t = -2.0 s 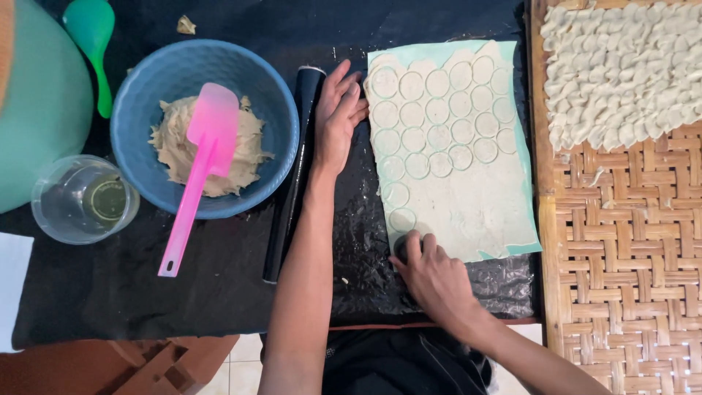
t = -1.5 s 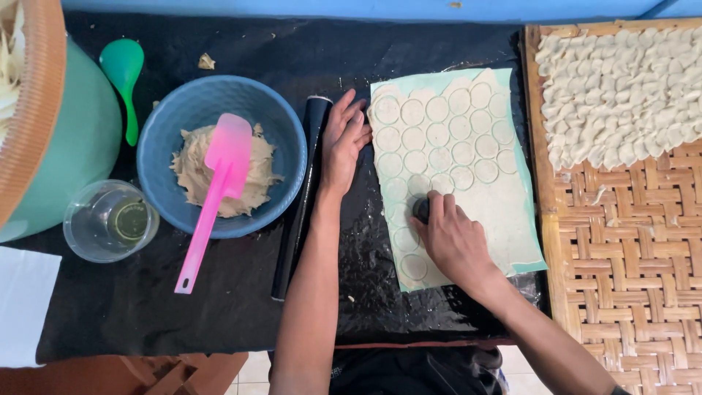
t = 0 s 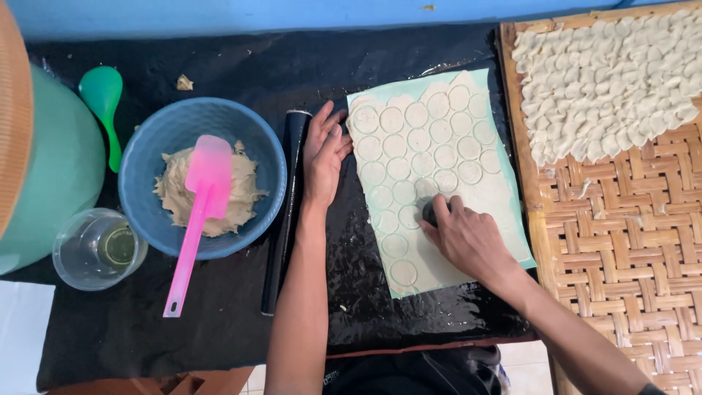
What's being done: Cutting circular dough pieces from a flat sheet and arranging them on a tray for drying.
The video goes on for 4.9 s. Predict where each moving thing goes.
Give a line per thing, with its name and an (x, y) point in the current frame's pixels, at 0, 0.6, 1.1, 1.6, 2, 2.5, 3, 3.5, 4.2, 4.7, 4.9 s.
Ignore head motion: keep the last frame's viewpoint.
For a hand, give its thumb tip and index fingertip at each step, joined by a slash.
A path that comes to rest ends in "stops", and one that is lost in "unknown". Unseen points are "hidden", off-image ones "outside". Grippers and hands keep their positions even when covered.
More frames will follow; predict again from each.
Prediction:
black round dough cutter: (431, 212) (434, 206) (436, 202) (463, 196) (442, 194) (437, 192) (464, 189) (458, 188) (486, 184) (491, 181) (502, 207)
left hand: (333, 126)/(330, 103) (342, 159)/(366, 165) (369, 195)/(367, 164) (359, 183)/(340, 156) (331, 175)/(328, 155) (334, 177)/(329, 155) (335, 178)/(329, 157) (334, 181)/(328, 157) (336, 180)/(330, 156) stops
right hand: (421, 222)/(445, 209) (422, 212)/(450, 206) (422, 209)/(452, 207) (447, 200)/(479, 200) (431, 208)/(455, 185) (425, 197)/(452, 192) (452, 199)/(477, 181) (445, 192)/(473, 187) (473, 191)/(500, 176) (482, 182)/(503, 182) (488, 213)/(515, 203)

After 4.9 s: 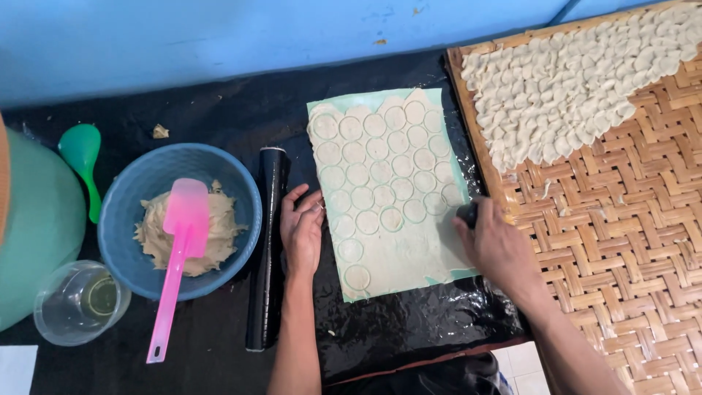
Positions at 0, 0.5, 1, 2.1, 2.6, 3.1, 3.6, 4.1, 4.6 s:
black round dough cutter: (468, 213) (453, 217) (437, 225) (412, 226) (404, 234) (390, 239) (368, 239) (376, 246) (396, 294)
right hand: (456, 220)/(480, 207) (440, 226)/(465, 214) (426, 234)/(448, 216) (398, 234)/(426, 226) (393, 244)/(416, 227) (381, 248)/(401, 232) (358, 250)/(379, 232) (366, 257)/(387, 238) (386, 306)/(405, 279)

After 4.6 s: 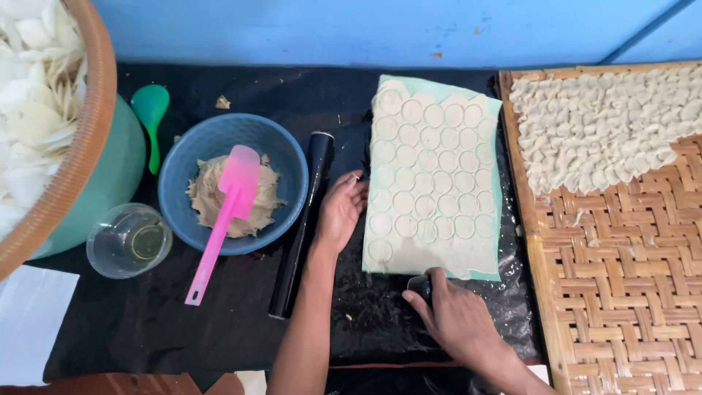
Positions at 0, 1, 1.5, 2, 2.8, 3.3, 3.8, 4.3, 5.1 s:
black round dough cutter: (420, 286) (403, 236) (438, 239) (430, 243) (457, 241) (480, 236) (481, 243) (503, 242) (487, 252)
left hand: (349, 180)/(361, 172) (365, 182)/(357, 174) (362, 180)/(356, 172) (365, 183)/(356, 172) (364, 182)/(356, 171) (361, 182)/(354, 171) (360, 185)/(354, 172) (345, 183)/(354, 177) (300, 183)/(288, 173)
right hand: (409, 294)/(430, 274) (393, 246)/(410, 223) (428, 246)/(449, 229) (420, 251)/(441, 236) (442, 248)/(469, 243) (467, 241)/(486, 240) (469, 249)/(499, 248) (489, 245)/(512, 243) (478, 255)/(496, 245)

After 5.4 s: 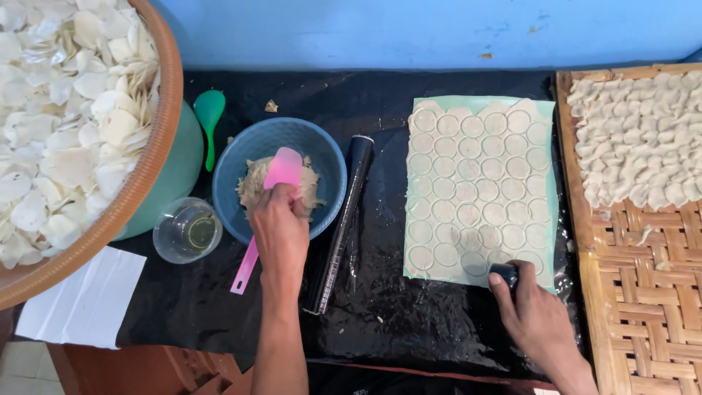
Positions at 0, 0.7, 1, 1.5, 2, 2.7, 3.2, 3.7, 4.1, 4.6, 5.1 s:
black round dough cutter: (503, 274) (411, 221) (370, 198) stops
pink spatula: (270, 208) (277, 210) (281, 206) (488, 121) (432, 81) (487, 167) (478, 188) (486, 177) (490, 182) stops
green sheet with rolled dough: (479, 189) (479, 189) (479, 189) (479, 189) (477, 198) (488, 218) (481, 218) stops
left hand: (298, 201)/(294, 190) (283, 210)/(267, 193) (283, 220)/(270, 200) (430, 247)/(407, 216) (415, 222)/(386, 193) (403, 202)/(425, 186) (406, 202)/(426, 188) stops
right hand: (497, 279)/(516, 268) (375, 228)/(372, 185) (375, 249)/(383, 211) (467, 131)/(471, 127) (434, 100)/(435, 96) (491, 159)/(495, 164) (479, 192)/(478, 177) (489, 187)/(486, 166) (484, 190)/(493, 191) (480, 195)/(493, 199) (481, 189)/(496, 198)

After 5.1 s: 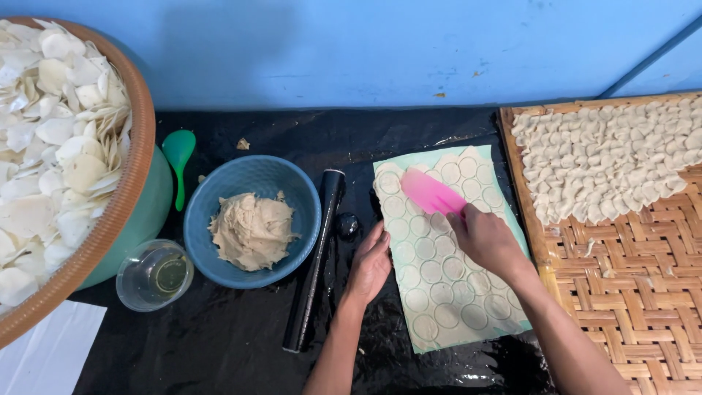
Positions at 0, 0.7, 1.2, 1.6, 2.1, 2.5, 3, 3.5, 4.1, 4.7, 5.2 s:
pink spatula: (455, 211) (448, 202) (440, 207) (488, 232) (677, 267) (701, 241) (690, 258) (512, 278) (431, 266) (441, 245) (426, 242)
round dough piece: (389, 183) (389, 183) (391, 182) (446, 194) (686, 204) (697, 184) (661, 191) hidden hidden hidden hidden
left hand: (385, 233)/(399, 213) (387, 236)/(401, 214) (372, 233)/(390, 218) (356, 235)/(386, 224) (338, 229)/(373, 223) (339, 222)/(391, 208) (341, 215)/(393, 212) (354, 207)/(400, 217) (358, 208)/(402, 210) (355, 209)/(407, 211) (360, 211)/(408, 215)
right hand: (450, 215)/(464, 222) (443, 207)/(456, 217) (440, 207)/(446, 233) (493, 235)/(494, 260) (674, 271)/(661, 280) (701, 239)/(675, 255) (680, 265)/(678, 275) (505, 290)/(493, 288) (430, 282)/(431, 286) (439, 258)/(442, 271) (424, 255)/(432, 263)

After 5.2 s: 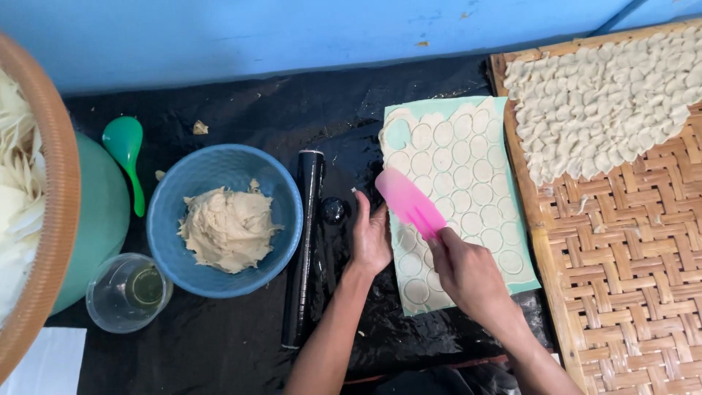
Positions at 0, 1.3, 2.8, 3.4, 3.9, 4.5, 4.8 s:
pink spatula: (432, 227) (437, 193) (445, 160) (447, 145) (449, 188) (444, 198) (334, 184)
dough scrap strip: (384, 136) (384, 136) (377, 134) (366, 115) (360, 179) (334, 193) (183, 182)
right hand: (432, 242)/(441, 249) (435, 216)/(438, 219) (445, 171)/(446, 177) (452, 156)/(454, 163) (465, 200)/(465, 217) (466, 207)/(438, 220) (363, 203)/(350, 220)

